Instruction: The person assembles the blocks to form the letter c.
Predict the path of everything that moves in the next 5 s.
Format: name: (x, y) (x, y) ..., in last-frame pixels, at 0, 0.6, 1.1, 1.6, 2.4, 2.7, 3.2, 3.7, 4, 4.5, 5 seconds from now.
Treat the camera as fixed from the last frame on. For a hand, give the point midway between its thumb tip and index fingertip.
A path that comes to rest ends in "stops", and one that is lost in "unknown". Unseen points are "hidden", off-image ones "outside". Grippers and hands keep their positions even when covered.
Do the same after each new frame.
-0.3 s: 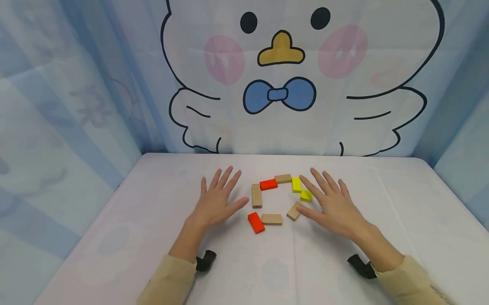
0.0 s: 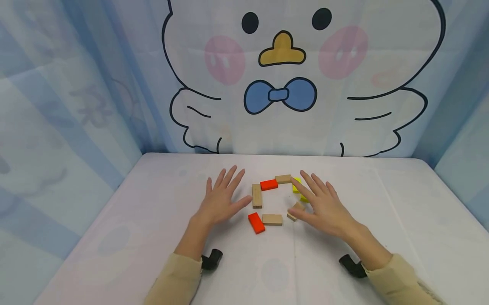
left hand: (249, 183) (258, 191) (261, 196) (262, 201) (261, 204) (262, 202) (259, 197) stops

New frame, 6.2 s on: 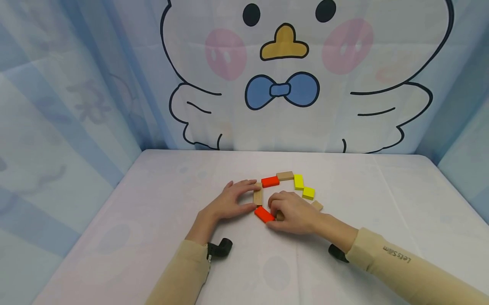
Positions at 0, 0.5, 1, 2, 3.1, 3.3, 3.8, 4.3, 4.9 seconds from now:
plain wooden block: (281, 216) (281, 216) (281, 216) (281, 216) (286, 215) (286, 215) (287, 215) (285, 219) (283, 228)
right hand: (272, 221) (268, 217) (267, 219) (265, 220) (285, 214) (287, 215) (289, 216) (286, 220) (285, 228)

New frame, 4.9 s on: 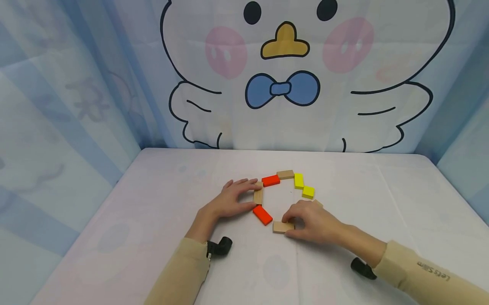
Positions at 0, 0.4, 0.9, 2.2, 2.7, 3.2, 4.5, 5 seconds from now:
plain wooden block: (319, 203) (319, 203) (319, 203) (319, 203) (313, 207) (312, 208) (301, 221) (300, 222)
right hand: (285, 228) (284, 228) (282, 228) (297, 205) (311, 206) (310, 210) (298, 223) (297, 223)

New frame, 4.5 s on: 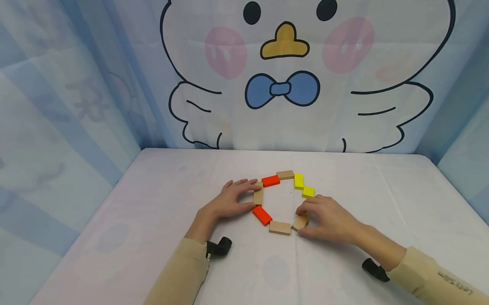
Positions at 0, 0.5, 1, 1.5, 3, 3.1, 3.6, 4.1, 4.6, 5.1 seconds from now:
yellow square block: (308, 192) (308, 192) (308, 192) (308, 192) (308, 193) (308, 193) (308, 194) (307, 201) (306, 205) (306, 207)
right hand: (298, 223) (297, 224) (297, 224) (297, 225) (309, 195) (309, 195) (310, 195) (309, 202) (308, 207) (307, 209)

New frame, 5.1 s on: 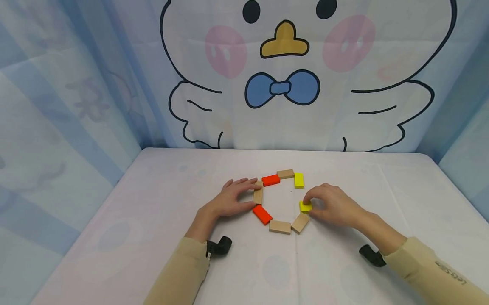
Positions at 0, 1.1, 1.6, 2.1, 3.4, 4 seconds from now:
right hand: (307, 208) (298, 185) (280, 171) (274, 176) (270, 174) (268, 176)

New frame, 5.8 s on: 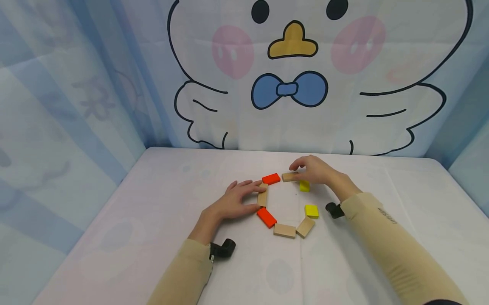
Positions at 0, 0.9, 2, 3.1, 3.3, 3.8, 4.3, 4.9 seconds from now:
right hand: (292, 173) (291, 175) (289, 174) (302, 177) stops

